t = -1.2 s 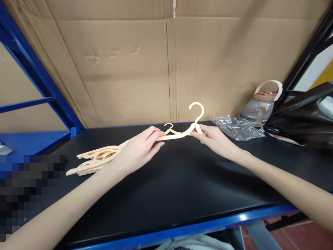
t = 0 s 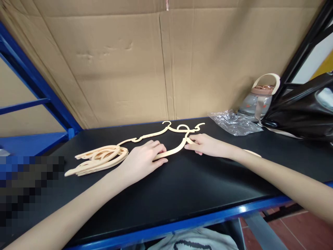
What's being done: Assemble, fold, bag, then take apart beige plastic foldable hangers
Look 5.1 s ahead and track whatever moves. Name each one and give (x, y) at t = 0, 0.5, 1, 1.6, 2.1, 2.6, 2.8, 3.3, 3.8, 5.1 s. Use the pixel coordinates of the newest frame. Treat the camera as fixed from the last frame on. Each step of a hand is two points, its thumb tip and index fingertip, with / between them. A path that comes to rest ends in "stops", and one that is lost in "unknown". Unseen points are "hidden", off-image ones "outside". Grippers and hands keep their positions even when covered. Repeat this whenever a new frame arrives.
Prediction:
beige plastic foldable hanger: (186, 140) (184, 143) (184, 144) (184, 148) (182, 145) (173, 143) (175, 143) (178, 145) (171, 145) (172, 146)
left hand: (165, 158)/(162, 156) (167, 158)/(163, 158) (151, 160)/(157, 155) (154, 160)/(168, 161) (166, 161)/(168, 151) (153, 155)/(158, 153) (159, 156)/(162, 157) stops
right hand: (184, 146)/(192, 150) (186, 144)/(190, 146) (187, 143)/(188, 139) (184, 151)/(180, 148) (184, 149)/(177, 140) (195, 147)/(201, 145) (193, 148)/(197, 146) (197, 147)/(206, 143) (194, 150)/(198, 147) (193, 151)/(177, 148)

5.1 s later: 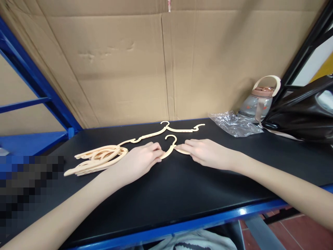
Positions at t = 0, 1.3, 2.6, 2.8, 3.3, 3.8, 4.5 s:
beige plastic foldable hanger: (173, 147) (175, 156) (175, 167) (175, 168) (140, 131) (92, 151) (100, 152)
left hand: (161, 158)/(163, 160) (164, 160)/(173, 153) (176, 182)/(181, 158) (177, 184)/(182, 160) (138, 141)/(145, 123) (96, 157)/(101, 143) (94, 164)/(112, 148)
right hand: (194, 152)/(177, 149) (187, 150)/(184, 147) (179, 180)/(167, 148) (178, 183)/(166, 149) (183, 151)/(178, 141) (180, 156)/(177, 148) (181, 157)/(178, 152)

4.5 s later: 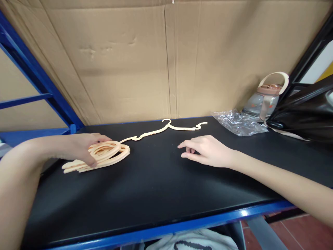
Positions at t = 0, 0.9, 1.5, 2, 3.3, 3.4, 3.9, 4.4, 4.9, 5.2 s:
beige plastic foldable hanger: (168, 126) (168, 126) (168, 126) (168, 126) (187, 176) (195, 177) (181, 166) (178, 145) (184, 147) (184, 147)
stack of folded beige hangers: (100, 156) (101, 155) (105, 155) (104, 155) (131, 131) (132, 129) (135, 130) stops
left hand: (95, 161)/(113, 145) (95, 162)/(115, 146) (103, 159)/(120, 145) (102, 164)/(123, 143) unknown
right hand: (183, 155)/(180, 150) (184, 156)/(180, 151) (183, 156)/(180, 152) (186, 149)/(183, 146) (203, 151)/(201, 155) (205, 149)/(203, 153) (202, 144)/(201, 148) (203, 152)/(207, 148) (189, 154)/(184, 146) (189, 154)/(186, 149)

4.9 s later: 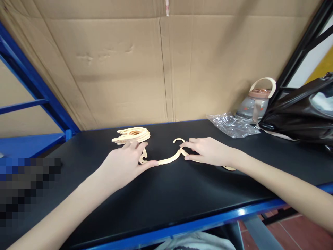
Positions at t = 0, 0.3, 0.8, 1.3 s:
beige plastic foldable hanger: (181, 151) (181, 151) (173, 150) (169, 150)
left hand: (155, 160)/(147, 145) (159, 167)/(154, 152) (156, 167)/(166, 158) (152, 170)/(162, 163)
right hand: (185, 157)/(181, 149) (185, 157)/(183, 153) (185, 158)/(181, 150) (191, 149)/(198, 149)

